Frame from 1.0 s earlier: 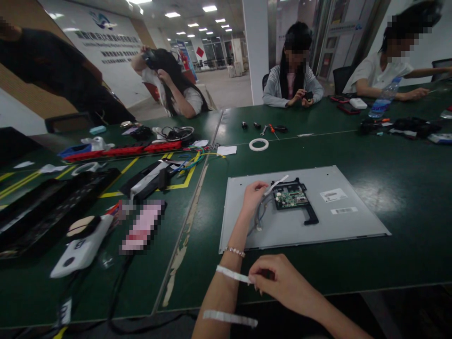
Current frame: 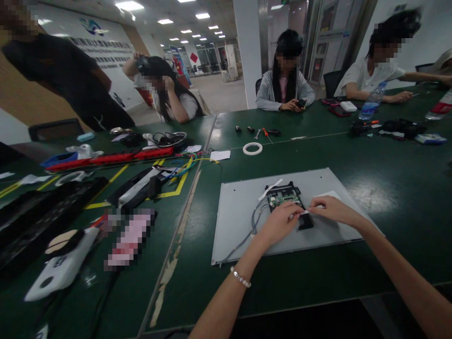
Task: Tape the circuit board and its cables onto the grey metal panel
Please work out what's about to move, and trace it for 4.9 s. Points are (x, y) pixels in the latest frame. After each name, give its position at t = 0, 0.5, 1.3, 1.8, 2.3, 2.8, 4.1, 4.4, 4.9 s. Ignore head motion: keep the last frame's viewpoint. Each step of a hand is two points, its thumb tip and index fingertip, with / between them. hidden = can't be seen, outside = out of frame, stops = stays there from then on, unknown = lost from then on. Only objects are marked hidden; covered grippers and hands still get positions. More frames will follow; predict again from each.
white tape strip: (218, 337) (218, 337) (218, 337) (218, 337) (218, 337) outside (263, 205) (257, 216) (257, 223)
left hand: (297, 216)/(307, 216) (299, 220)/(308, 213) (298, 217)/(305, 207) (295, 214)/(297, 214) (274, 198)/(280, 194) (252, 188)/(254, 186) (242, 192)/(246, 187) (244, 193)/(248, 190) (253, 200)/(256, 200)
right hand: (310, 209)/(313, 214) (310, 210)/(313, 212) (319, 221)/(311, 211) (328, 228)/(326, 211) (288, 270)/(275, 259) outside/(225, 336) (271, 214)/(267, 201) (264, 220)/(258, 219) (262, 223)/(256, 223)

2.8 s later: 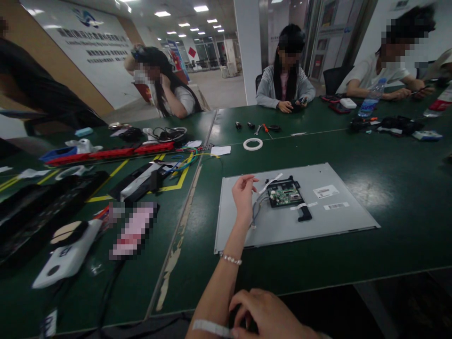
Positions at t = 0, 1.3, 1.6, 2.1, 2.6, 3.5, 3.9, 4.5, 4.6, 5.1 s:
white tape strip: (213, 328) (263, 196) (258, 207) (257, 214) (258, 214) (259, 216) stops
left hand: (252, 181)/(254, 179) (242, 186)/(246, 180) (244, 186)/(248, 183) (253, 193)/(256, 193) (255, 211)/(256, 204) (260, 219)/(256, 204) (263, 221)/(256, 203) (255, 205)/(250, 197) (249, 202)/(247, 197) (254, 210)/(256, 202)
right hand: outside/(227, 318) (271, 206)/(267, 193) (264, 212)/(258, 211) (261, 215)/(256, 215) (263, 220)/(257, 215) (265, 257)/(259, 234) (271, 259)/(263, 238) (285, 251)/(275, 234) (289, 249)/(279, 232) (277, 252)/(267, 231)

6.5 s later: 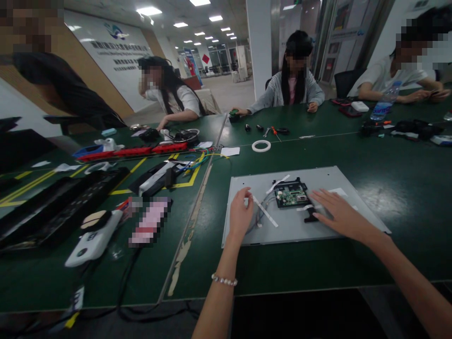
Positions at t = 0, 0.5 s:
right hand: (316, 217)/(310, 198) (326, 221)/(320, 200)

